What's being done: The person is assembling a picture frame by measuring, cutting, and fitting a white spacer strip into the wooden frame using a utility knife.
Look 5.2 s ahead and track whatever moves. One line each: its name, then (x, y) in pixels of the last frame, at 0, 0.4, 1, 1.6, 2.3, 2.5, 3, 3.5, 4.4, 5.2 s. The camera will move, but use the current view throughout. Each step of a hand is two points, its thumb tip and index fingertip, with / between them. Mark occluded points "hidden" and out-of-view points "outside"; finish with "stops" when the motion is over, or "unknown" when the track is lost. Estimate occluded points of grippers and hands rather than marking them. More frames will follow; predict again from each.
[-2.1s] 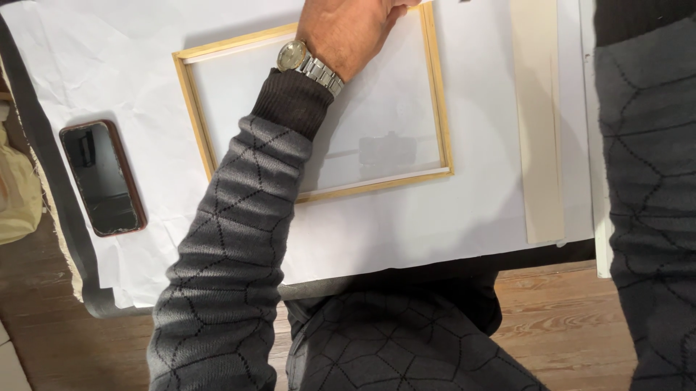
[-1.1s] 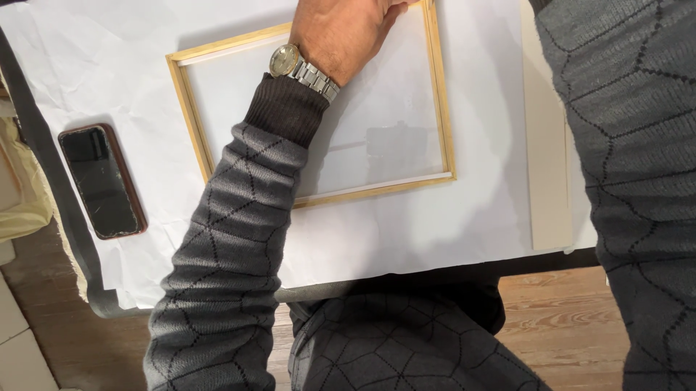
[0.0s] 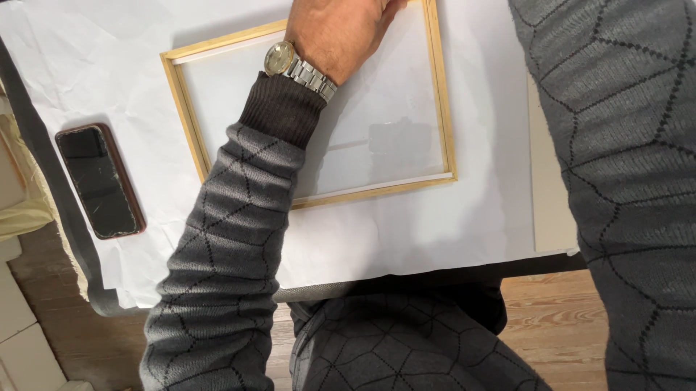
thin white spacer strip: (288, 37) (287, 38) (325, 144) (375, 278) (414, 285) (416, 282) (422, 278) (417, 277) (415, 278) (364, 356)
orange and black utility knife: hidden hidden (630, 89) outside (549, 306) (543, 305) (538, 305) (532, 302) (537, 304) (571, 314)

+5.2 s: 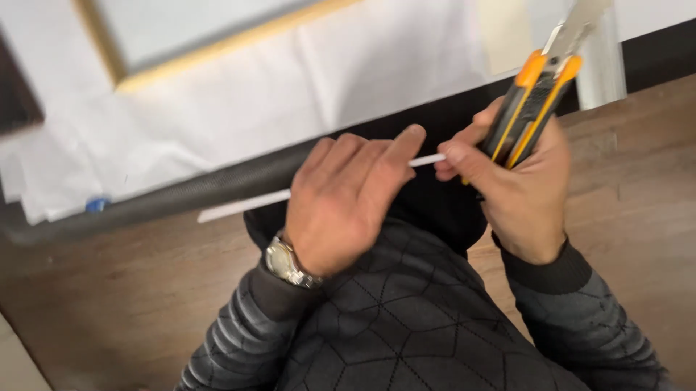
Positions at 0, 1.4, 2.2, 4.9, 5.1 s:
thin white spacer strip: (287, 195) (284, 292) (278, 294) (226, 336) (276, 295)
orange and black utility knife: (533, 106) (356, 249) (339, 253) outside (649, 214)
left hand: (400, 171)/(411, 125) (316, 270)/(318, 258) (309, 279)/(306, 271) (166, 332)/(178, 321) (278, 293)/(275, 283)
right hand: (456, 145)/(482, 117) (364, 254)/(366, 245) (333, 258)/(341, 252) outside (590, 180)/(598, 159)

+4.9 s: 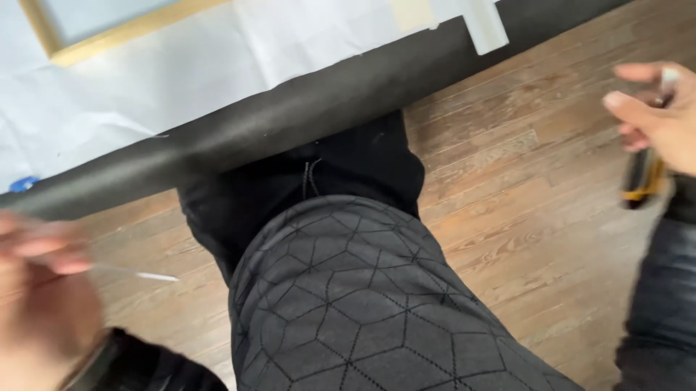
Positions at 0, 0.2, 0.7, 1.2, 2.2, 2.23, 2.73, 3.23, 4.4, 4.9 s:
thin white spacer strip: (109, 268) (162, 194) (286, 177) (263, 182) (282, 196) (304, 194) (252, 178) outside (293, 170) (267, 198)
orange and black utility knife: (648, 157) (524, 149) (402, 184) (387, 185) (435, 169) (438, 173) (463, 153) (457, 183) (436, 122) (409, 133)
clear backing film strip: hidden hidden hidden (331, 185) (369, 141) (361, 148) (339, 142) outside hidden (19, 264)
left hand: (22, 251)/(42, 242) (165, 193)/(159, 178) (289, 191)/(289, 174) (303, 186)/(283, 160) (318, 207)/(319, 155) (335, 208)/(340, 153) (275, 188)/(279, 187) (2, 357)/outside (127, 318)/(109, 324) (75, 274)/(38, 260)
right hand: (611, 112)/(623, 88) (477, 127)/(482, 111) (368, 204)/(346, 176) (359, 201)/(327, 169) (415, 209)/(379, 194) (419, 218)/(380, 203) (443, 157)/(406, 140) (424, 142)/(397, 125) (392, 136)/(393, 141) (370, 151)/(368, 154)

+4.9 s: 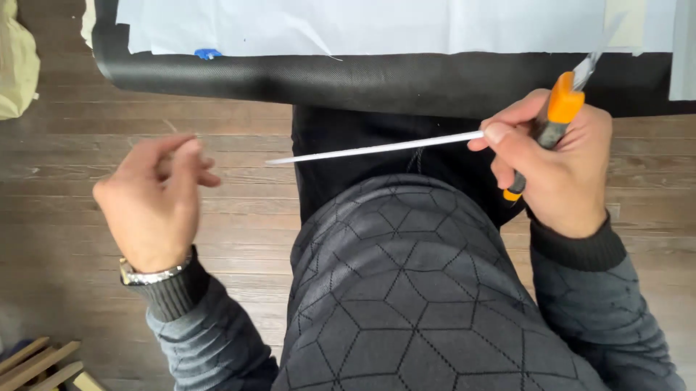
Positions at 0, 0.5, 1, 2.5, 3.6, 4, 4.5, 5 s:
thin white spacer strip: (378, 149) (357, 188) (364, 170) (340, 130) (427, 145) (436, 136) (428, 131) (430, 135)
orange and black utility knife: (552, 128) (524, 147) hidden (487, 204) (484, 208) (492, 176) (482, 172) (481, 174)
left hand: (200, 153)/(177, 130) (443, 173)/(448, 153) (443, 183)/(451, 161) (450, 196)/(463, 181) (422, 154)/(431, 144) (423, 148)/(434, 138) stops
right hand: (500, 135)/(496, 138) (482, 156)/(475, 141) (494, 190)/(492, 172) (460, 194)/(483, 183) (470, 220)/(452, 192) (483, 182)/(489, 125) (468, 184)/(473, 125) (469, 187)/(468, 129)

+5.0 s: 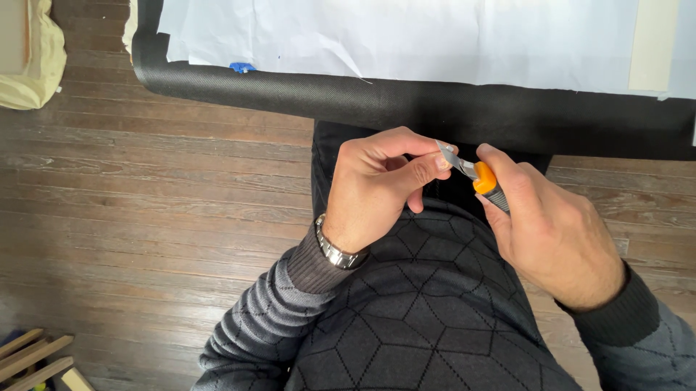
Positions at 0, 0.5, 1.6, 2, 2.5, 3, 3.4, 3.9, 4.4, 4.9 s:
thin white spacer strip: (449, 150) (448, 158) (408, 152) (319, 134) (363, 177) (385, 188) (387, 173) (387, 170) (386, 169) (365, 155)
orange and black utility knife: (495, 191) (495, 197) (471, 203) (504, 191) (507, 186) (507, 194) (475, 192) (481, 196) (488, 202) (494, 214)
clear backing film strip: hidden hidden (439, 165) (303, 101) (239, 145) hidden hidden hidden hidden hidden
left hand: (441, 158)/(449, 151) (446, 167)/(447, 161) (402, 113)/(413, 108) (196, 85)/(209, 83) (377, 193)/(381, 176) (448, 193)/(462, 165) (456, 189)/(460, 181) (461, 198)/(472, 181) (464, 200)/(475, 183) (468, 210)/(476, 195)
right hand: (482, 204)/(486, 148) (482, 209)/(487, 154) (432, 214)/(445, 197) (465, 195)/(465, 190) (468, 183)/(488, 170) (506, 193)/(508, 160) (483, 188)/(483, 183) (478, 191)/(488, 184) (479, 192)/(488, 185) (478, 195)/(496, 191)

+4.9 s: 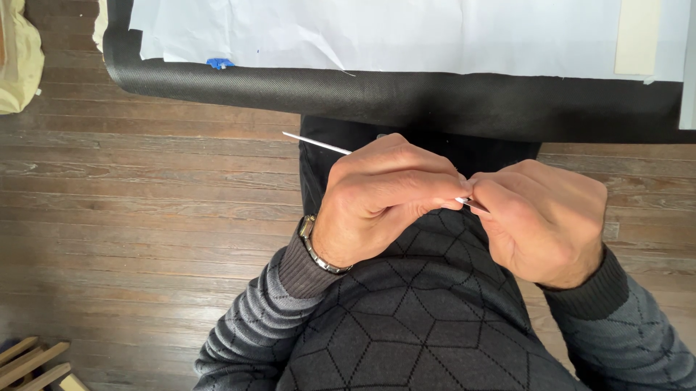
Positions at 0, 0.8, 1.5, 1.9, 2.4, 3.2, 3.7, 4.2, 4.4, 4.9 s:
thin white spacer strip: (348, 152) (347, 152) (424, 139) (432, 139) (431, 137) (429, 140) (430, 141) (367, 184) (430, 149) (379, 177)
orange and black utility knife: (481, 207) (479, 201) (481, 214) (483, 179) (479, 177) (476, 179) (476, 181) stops
left hand: (454, 204)/(461, 188) (454, 201)/(462, 186) (422, 150)/(425, 140) (427, 152)/(432, 145) (424, 147)/(428, 142) (422, 149)/(428, 142) (423, 152)/(429, 145) (424, 155)/(426, 150) stops
right hand: (464, 188)/(481, 184) (462, 187)/(480, 180) (465, 226)/(454, 200) (478, 184)/(481, 139) (476, 187)/(477, 137) (473, 190)/(474, 139) (471, 191)/(474, 142) (468, 193)/(474, 145) stops

